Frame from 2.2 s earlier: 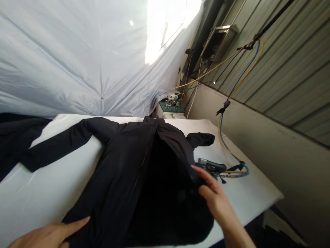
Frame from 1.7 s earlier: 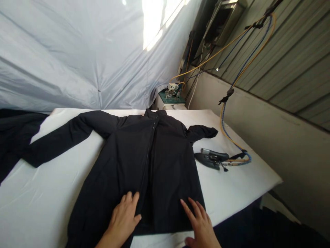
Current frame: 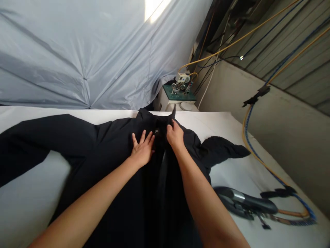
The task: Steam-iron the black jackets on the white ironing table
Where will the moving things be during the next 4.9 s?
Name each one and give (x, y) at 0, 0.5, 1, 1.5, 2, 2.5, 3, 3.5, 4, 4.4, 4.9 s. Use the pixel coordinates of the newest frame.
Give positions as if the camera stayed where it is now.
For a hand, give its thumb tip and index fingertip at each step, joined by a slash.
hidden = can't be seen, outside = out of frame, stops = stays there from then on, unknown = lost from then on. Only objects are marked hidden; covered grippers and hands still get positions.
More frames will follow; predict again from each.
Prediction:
black zip-up jacket: (147, 186) (143, 217) stops
left hand: (152, 150)/(155, 138) outside outside outside/(136, 237) outside outside/(131, 230) outside/(129, 236) outside outside outside outside
right hand: (169, 128)/(170, 122) outside outside outside (147, 231)/(147, 203) (143, 201)/(147, 182) outside outside outside/(179, 236) (177, 222)/(180, 200) (250, 209)/(249, 203)

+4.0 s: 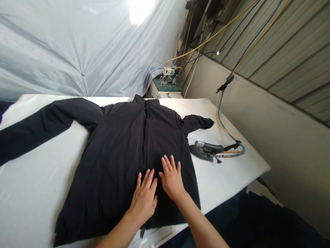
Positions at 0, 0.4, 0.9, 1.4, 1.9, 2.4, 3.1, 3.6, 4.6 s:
steam iron with hoses: (205, 151) (205, 151) (205, 152) (216, 151) (154, 149) (150, 163) (152, 180) (147, 179) (138, 200)
left hand: (153, 197)/(158, 180) (156, 193)/(162, 176) (162, 184)/(168, 166) (169, 212)/(167, 184) (104, 179)/(104, 165) (91, 172)/(77, 173) (97, 176)/(82, 172) (92, 180)/(87, 178) (80, 197)/(68, 197)
right hand: (161, 173)/(161, 159) (162, 159)/(164, 149) (207, 149)/(208, 148) (211, 146)/(214, 148) (139, 141)/(150, 142) (135, 158)/(149, 155) (145, 192)/(153, 176) (142, 194)/(149, 176) (135, 215)/(142, 190)

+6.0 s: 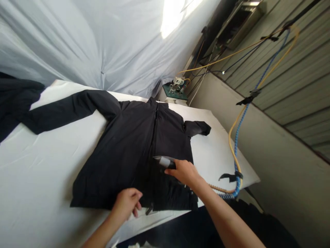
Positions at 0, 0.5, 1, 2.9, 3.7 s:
black zip-up jacket: (147, 155) (147, 155) (147, 155) (146, 146) (146, 153)
steam iron with hoses: (170, 170) (183, 173) (202, 156) (201, 144) (201, 144)
right hand: (167, 170)/(172, 166) (181, 170)/(186, 170) (200, 147)/(204, 153) (185, 185)/(186, 178) (157, 194)/(155, 179)

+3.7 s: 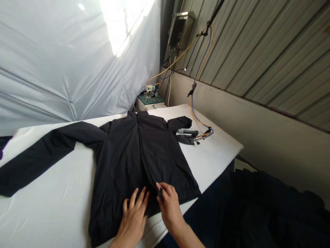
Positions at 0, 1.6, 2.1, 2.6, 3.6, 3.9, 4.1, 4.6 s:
black zip-up jacket: (139, 165) (142, 155) (138, 142) (132, 145) (138, 157) (138, 157) (138, 159) (139, 162)
left hand: (139, 216)/(149, 195) (113, 181)/(113, 170) unknown
right hand: (160, 198)/(154, 185) (198, 186)/(195, 181) (155, 116)/(159, 113) (144, 113)/(146, 111) (162, 190)/(159, 172) (162, 194)/(154, 182) (162, 187)/(157, 175) (158, 194)/(152, 179)

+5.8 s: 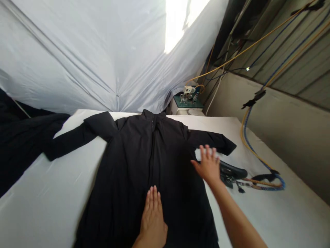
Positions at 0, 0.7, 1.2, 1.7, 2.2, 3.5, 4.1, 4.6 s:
steam iron with hoses: (227, 174) (208, 168) (163, 185) (157, 238) (162, 229) (168, 203) (222, 184) (224, 186)
left hand: (163, 219)/(159, 194) outside/(173, 212) outside (98, 236)/(109, 232) (94, 238)/(106, 236) (99, 202)/(105, 194) (152, 177)/(150, 171) (154, 172)/(152, 166)
right hand: (192, 161)/(199, 149) (199, 158)/(206, 160) (151, 176)/(161, 174) (144, 233)/(156, 223) (150, 221)/(161, 216) (155, 202)/(165, 195) (221, 167)/(230, 172) outside/(150, 224)

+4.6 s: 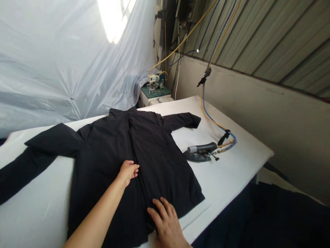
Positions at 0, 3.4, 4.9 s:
black zip-up jacket: (131, 172) (81, 197) (76, 195)
steam iron with hoses: (199, 152) (199, 152) (172, 205)
right hand: (155, 230)/(146, 212) (170, 182)/(175, 179) (166, 218)/(170, 203)

